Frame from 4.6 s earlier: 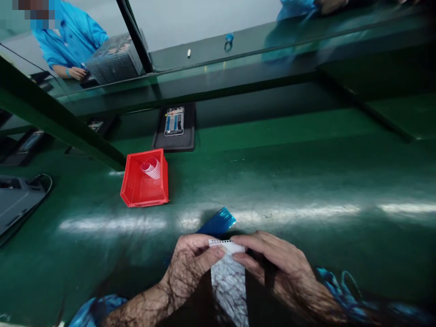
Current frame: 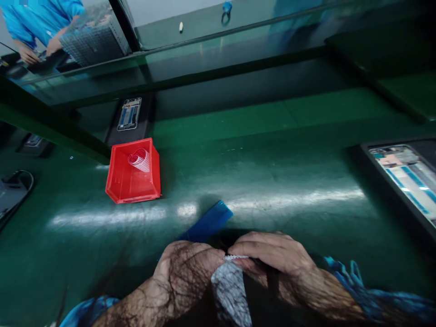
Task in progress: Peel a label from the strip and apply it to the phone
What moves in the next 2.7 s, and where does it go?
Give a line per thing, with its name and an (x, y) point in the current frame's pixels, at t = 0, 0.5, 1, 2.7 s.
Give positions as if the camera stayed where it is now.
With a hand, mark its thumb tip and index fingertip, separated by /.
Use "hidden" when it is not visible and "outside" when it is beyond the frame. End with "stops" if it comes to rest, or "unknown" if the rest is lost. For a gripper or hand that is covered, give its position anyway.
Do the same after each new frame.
white label strip: (230, 289) (233, 291) hidden (235, 298)
blue film strip: (204, 227) (204, 227) (204, 227) (194, 235)
black tweezers: (271, 277) (271, 285) hidden (229, 207)
right hand: (236, 257)/(228, 258) (252, 267)/(233, 268) unknown

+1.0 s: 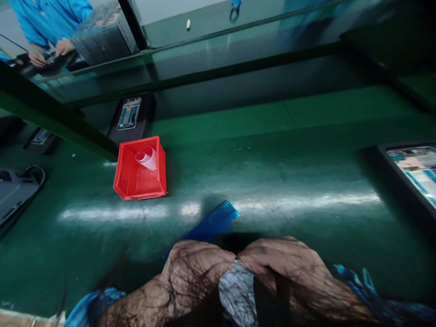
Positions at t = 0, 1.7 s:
blue film strip: (208, 227) (199, 233)

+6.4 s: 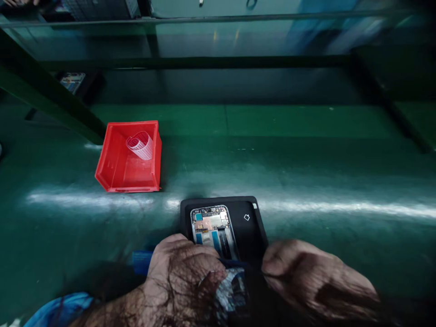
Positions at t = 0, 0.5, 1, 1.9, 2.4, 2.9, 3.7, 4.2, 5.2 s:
white label strip: (230, 289) (228, 288) (227, 289) (227, 287) (221, 296) (223, 298) (222, 296) (224, 295) (225, 298)
black tweezers: hidden (290, 233) (280, 229) (284, 233) (303, 261) (332, 303) (325, 304) (304, 236) (265, 213)
left hand: (229, 273)/(222, 283) (230, 270)/(224, 278) (228, 271)/(225, 275) (228, 267)/(225, 272) (224, 265)/(218, 266) (223, 267)/(222, 268) (223, 268)/(222, 268) (227, 270)/(223, 272) (228, 276)/(224, 279)
right hand: (266, 286)/(292, 305) (244, 223)/(258, 235) (241, 222)/(254, 232) (241, 225)/(254, 237) unknown

